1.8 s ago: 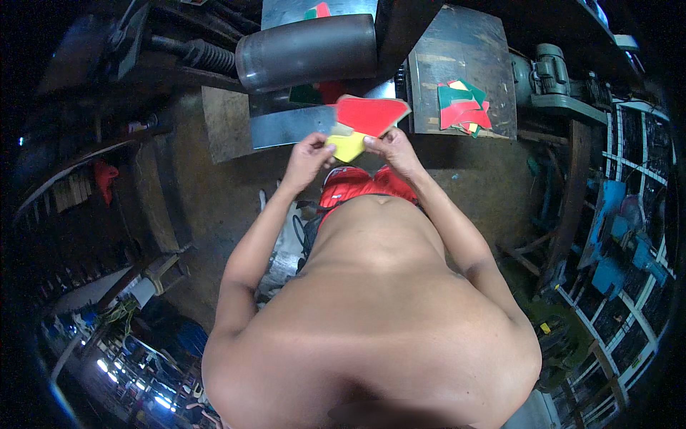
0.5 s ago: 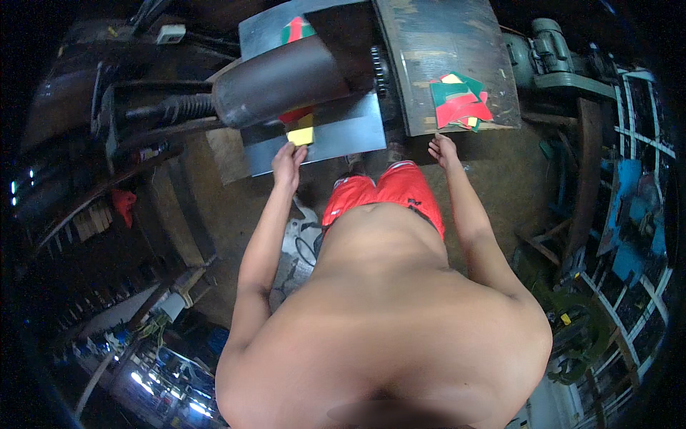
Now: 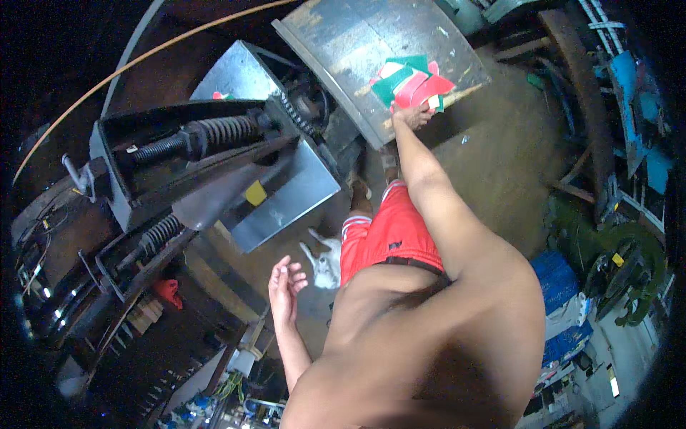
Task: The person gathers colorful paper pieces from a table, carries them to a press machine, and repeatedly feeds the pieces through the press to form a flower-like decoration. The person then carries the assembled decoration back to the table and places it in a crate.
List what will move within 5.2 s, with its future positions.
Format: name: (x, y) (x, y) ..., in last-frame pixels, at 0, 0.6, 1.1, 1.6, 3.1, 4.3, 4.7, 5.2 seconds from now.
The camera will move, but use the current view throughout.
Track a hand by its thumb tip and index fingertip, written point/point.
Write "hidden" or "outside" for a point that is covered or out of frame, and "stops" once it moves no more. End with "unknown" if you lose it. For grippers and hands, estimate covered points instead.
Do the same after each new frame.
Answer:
green, tan and red piece: (411, 86) (404, 86) (410, 77) (282, 201) (174, 221) stops
green, tan and red piece: hidden (406, 88) (413, 80) (352, 204) (279, 223) (271, 193) (271, 193) hidden
left hand: (284, 265)/(290, 257) (300, 268)/(305, 261) (305, 269)/(308, 262) (302, 302)/(305, 276) (259, 294)/(264, 286) (276, 233)/(286, 230) (299, 255)/(305, 252) (292, 258)/(299, 253)
right hand: (395, 104)/(429, 107) (419, 100)/(425, 92) (424, 91)/(430, 83) (317, 285)/(320, 254) (260, 303)/(257, 283) (407, 113)/(434, 110) (403, 93)/(434, 86) (415, 94)/(427, 87)

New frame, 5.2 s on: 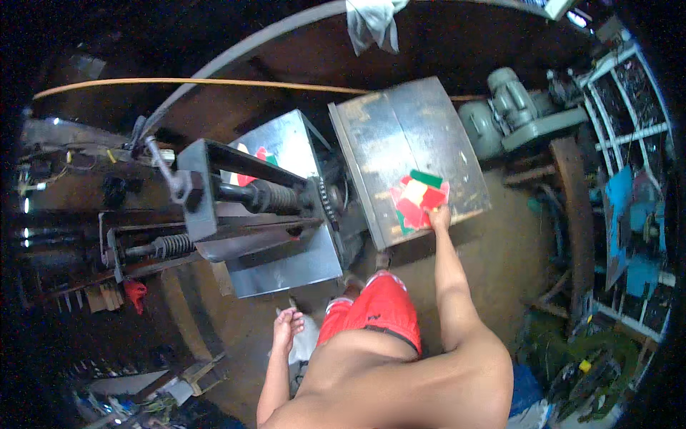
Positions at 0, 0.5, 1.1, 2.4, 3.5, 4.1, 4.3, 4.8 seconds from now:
green, tan and red piece: (258, 163) (258, 163) (258, 163) (258, 163) (258, 163) (258, 163) (258, 163) (237, 152)
green, tan and red piece: (280, 251) (280, 251) (280, 251) (280, 251) (280, 251) (280, 251) (280, 251) (228, 180)
bunch of red, yellow and green pieces: (422, 193) (432, 193) (393, 248) (351, 298) (356, 293) (286, 298) (288, 322) (298, 317)
green, tan and red piece: (426, 179) (449, 176) (407, 230) (330, 294) (342, 292) (250, 292) (259, 323) (279, 314)
left hand: (289, 310)/(295, 308) (305, 304)/(310, 302) (345, 306)/(336, 278) (241, 317)/(245, 316) (264, 361)/(271, 349) (147, 226)/(154, 224) (185, 193)/(192, 192) (193, 171)/(195, 167)
right hand: (424, 207)/(435, 203) (435, 212)/(438, 204) (405, 286)/(404, 264) (327, 339)/(332, 318) (333, 334)/(336, 311) (256, 323)/(263, 302) (257, 338)/(268, 320) (262, 329)/(279, 317)

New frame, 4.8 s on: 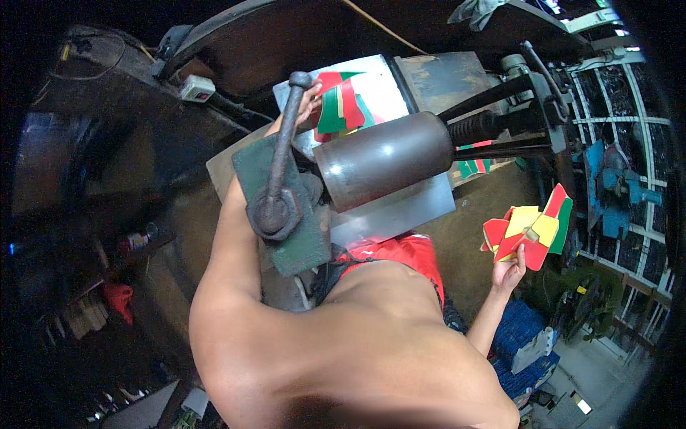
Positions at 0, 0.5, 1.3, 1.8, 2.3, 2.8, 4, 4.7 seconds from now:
red, tan and yellow piece: (322, 117) (322, 117) (322, 117) (329, 115) (300, 118) (241, 210) hidden hidden
green, tan and red piece: (336, 83) (228, 147) hidden hidden hidden (297, 217) stops
green, tan and red piece: (339, 110) (240, 192) hidden hidden hidden (285, 229) stops
bunch of red, yellow and green pieces: (530, 230) (526, 219) (531, 216) (516, 231) (511, 231) (502, 219) (511, 229) (508, 228)
small stack of green and red pieces: (367, 114) (367, 114) (367, 114) (367, 114) (367, 114) (367, 114) (345, 110) (317, 124)
green, tan and red piece: (560, 214) (554, 206) (563, 204) (545, 222) (536, 217) (523, 201) (538, 221) (535, 215)
left hand: (317, 87)/(319, 83) (207, 190)/(205, 184) (287, 126)/(281, 124) (329, 113)/(306, 84) (289, 115)/(284, 105) (222, 212)/(219, 207) (330, 109)/(340, 87) (297, 137)/(292, 128)
right hand: (523, 246)/(525, 231) (518, 238)/(518, 221) (526, 237)/(531, 222) (512, 247)/(516, 237) (506, 247)/(508, 235) (500, 236)/(497, 221) (508, 246)/(512, 239) (505, 245)/(508, 235)

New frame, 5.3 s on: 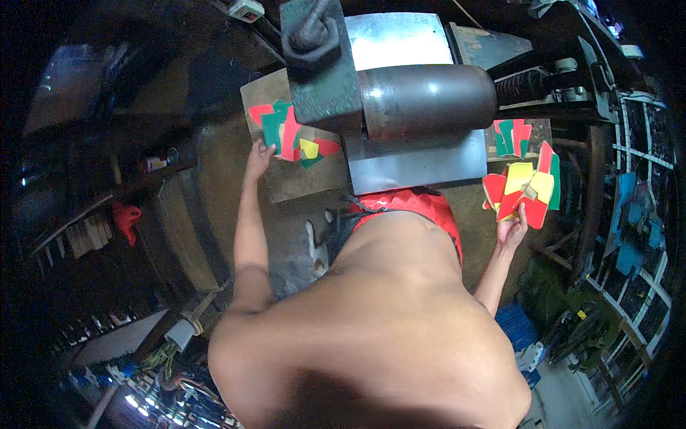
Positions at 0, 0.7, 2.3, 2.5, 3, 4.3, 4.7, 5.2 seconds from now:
bunch of red, yellow and green pieces: (524, 189) (512, 204) (476, 229) (474, 234) (494, 219) (473, 173) (499, 183) (484, 190)
green, tan and red piece: (550, 172) (489, 161) (426, 51) stops
red, tan and yellow piece: hidden hidden (509, 231) (488, 217) (468, 196) (467, 163) hidden hidden
red, tan and yellow piece: hidden hidden hidden hidden hidden (539, 255) (530, 244) (553, 241)
left hand: (272, 147)/(267, 146) (539, 212)/(536, 205) (487, 227)/(481, 219) (465, 224)/(463, 217) (455, 209)/(451, 205) (453, 207)/(449, 202) (454, 214)/(448, 210) (477, 204)/(473, 203)
right hand: (523, 207)/(525, 194) (534, 227)/(532, 203) (506, 240)/(500, 223) (502, 238)/(495, 226) (519, 225)/(516, 214) (503, 192)/(504, 183) (522, 201)/(523, 195) (514, 210)/(515, 201)

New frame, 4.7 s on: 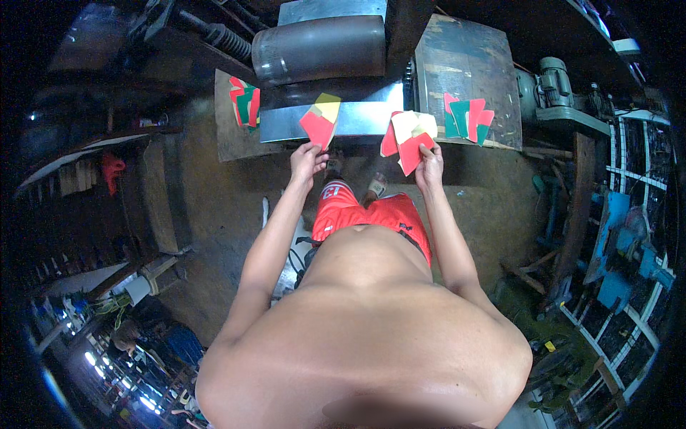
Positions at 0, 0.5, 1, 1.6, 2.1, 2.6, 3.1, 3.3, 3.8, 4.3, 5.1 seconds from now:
bunch of red, yellow and green pieces: (409, 137) (379, 137) (388, 137) (389, 142) (362, 128) (328, 121) (332, 92) (332, 81) (332, 81) hidden hidden
red, tan and yellow piece: (320, 120) (331, 95) (331, 95) hidden hidden hidden hidden hidden hidden hidden hidden
red, tan and yellow piece: hidden (361, 138) (331, 126) (323, 99) (326, 87) (326, 87) hidden hidden hidden hidden hidden
left hand: (319, 146)/(318, 144) (341, 132)/(344, 135) (322, 153)/(328, 155) (328, 118)/(336, 121) (346, 155)/(348, 158) (323, 140)/(316, 141) (331, 99)/(324, 102) (327, 109)/(323, 113) (324, 156)/(322, 157) (331, 158)/(327, 156) (326, 174)/(324, 173)
right hand: (421, 144)/(426, 139) (396, 144)/(400, 136) (400, 142)/(403, 136) (403, 152)/(402, 145) (378, 145)/(375, 136) (415, 153)/(413, 150) (454, 120)/(463, 126) (463, 109)/(486, 121) (479, 113)/(505, 120) (479, 113)/(486, 118) (472, 113)/(477, 118)

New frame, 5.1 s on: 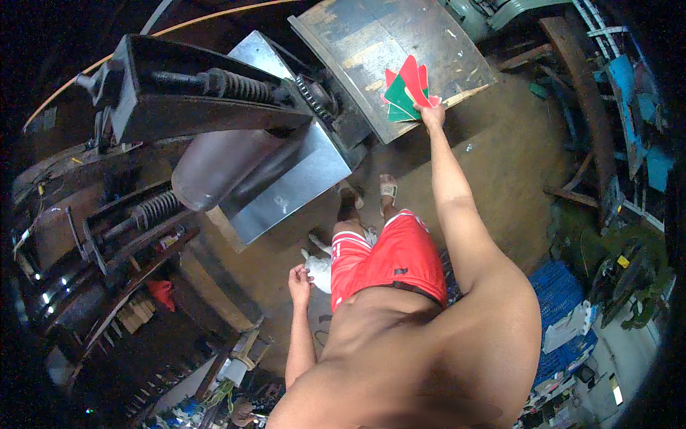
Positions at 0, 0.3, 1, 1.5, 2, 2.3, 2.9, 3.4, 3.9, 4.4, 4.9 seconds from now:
green, tan and red piece: (224, 89) (224, 89) (224, 89) (224, 89) (224, 89) (224, 89) (224, 89) (224, 89) (224, 89) (209, 91) (211, 86)
fanned bunch of green and red pieces: (408, 90) (423, 106) (330, 219) (322, 209) (328, 217) (329, 211) (309, 205) (303, 191) (297, 188) stops
left hand: (305, 268)/(304, 266) (312, 249)/(313, 241) (290, 265)/(284, 258) (285, 272)/(278, 268) (293, 275)/(291, 272) (267, 293)/(270, 286) (166, 255)/(171, 250) (151, 170)/(154, 164) (178, 135)/(185, 127) (184, 135)/(191, 130) (176, 107)/(165, 99)
right hand: (414, 105)/(425, 103) (432, 128)/(434, 112) (344, 247)/(336, 236) (325, 244)/(322, 231) (324, 264)/(321, 251) (324, 257)/(321, 245) (281, 240)/(282, 230) (266, 221)/(273, 207) (257, 207)/(266, 194) (253, 206)/(263, 193) (253, 202)/(264, 190)

